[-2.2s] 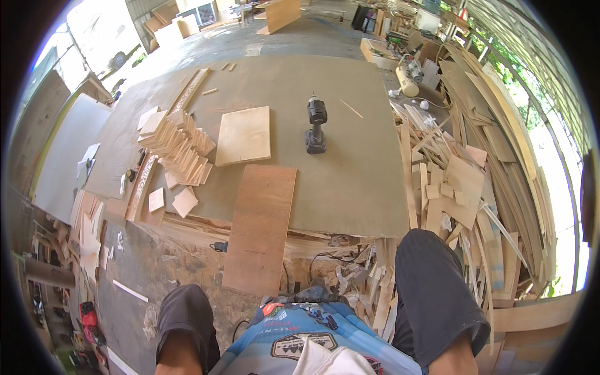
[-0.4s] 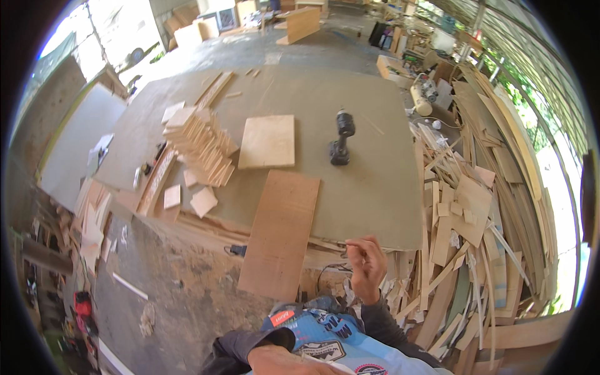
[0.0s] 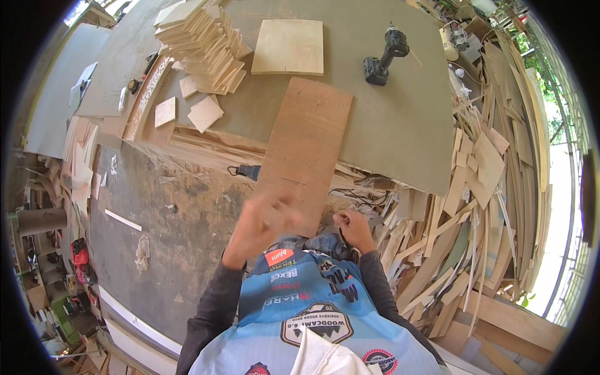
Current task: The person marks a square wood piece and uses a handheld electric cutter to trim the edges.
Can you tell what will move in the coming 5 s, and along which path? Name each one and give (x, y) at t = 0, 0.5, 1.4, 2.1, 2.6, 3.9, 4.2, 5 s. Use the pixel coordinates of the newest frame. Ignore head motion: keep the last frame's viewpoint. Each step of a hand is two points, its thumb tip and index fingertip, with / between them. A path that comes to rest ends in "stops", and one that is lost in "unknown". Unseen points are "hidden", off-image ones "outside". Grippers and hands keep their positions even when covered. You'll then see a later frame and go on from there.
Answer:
small square plywood piece: (205, 113) (205, 113) (205, 113) (208, 111) (197, 107) (331, 201) (334, 196) (331, 207)
left hand: (294, 229)/(292, 203) (249, 210)/(248, 207) (223, 208)/(228, 211) (206, 127)/(205, 133) (189, 130)/(190, 130) (331, 216)/(327, 215) (329, 210)/(324, 207) (339, 222)/(318, 222)
right hand: (336, 218)/(340, 217) (396, 192)/(387, 191) (411, 174)/(402, 179) (392, 231)/(385, 229) (391, 221)/(392, 219) (356, 201)/(337, 182) (358, 195)/(337, 178) (348, 208)/(331, 191)

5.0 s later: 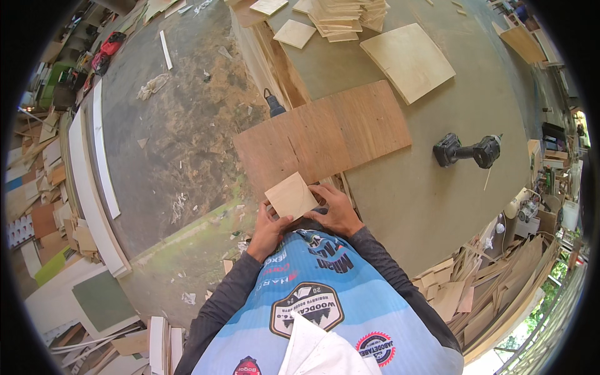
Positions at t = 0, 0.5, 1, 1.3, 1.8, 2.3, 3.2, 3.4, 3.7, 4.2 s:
small square plywood piece: (292, 197) (288, 184) (287, 179) (287, 177) stops
left hand: (290, 214)/(279, 197) (286, 203)/(265, 173) (278, 205)/(274, 171) stops
right hand: (308, 213)/(312, 187) (306, 201)/(307, 181) (307, 194)/(305, 177) (311, 192)/(306, 176) (311, 190)/(306, 174) stops

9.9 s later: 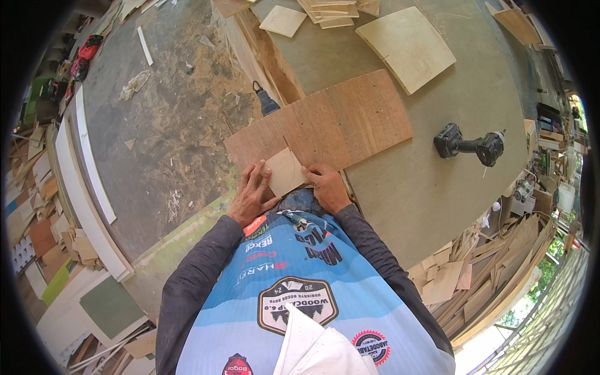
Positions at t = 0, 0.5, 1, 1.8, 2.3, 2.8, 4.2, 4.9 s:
right hand: (312, 178)/(302, 169) (311, 177)/(302, 170) (310, 175)/(301, 171) (306, 172)/(304, 172) (307, 172)/(302, 170) (308, 171)/(302, 167) (308, 166)/(302, 163) (307, 163)/(303, 162)

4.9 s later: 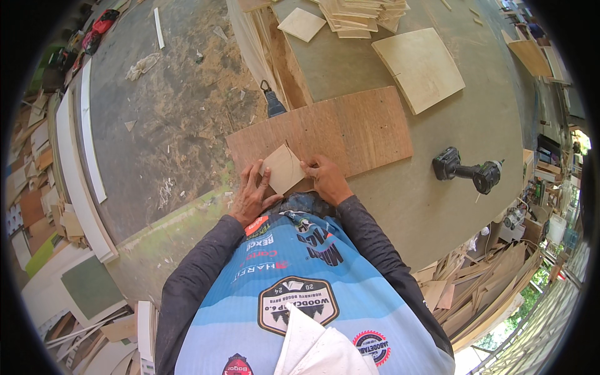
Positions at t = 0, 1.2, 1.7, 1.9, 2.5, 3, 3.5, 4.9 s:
right hand: (306, 169)/(302, 167) (308, 167)/(300, 163) (309, 165)/(300, 161) (305, 162)/(305, 162) (308, 162)/(301, 161) (305, 159)/(305, 161) stops

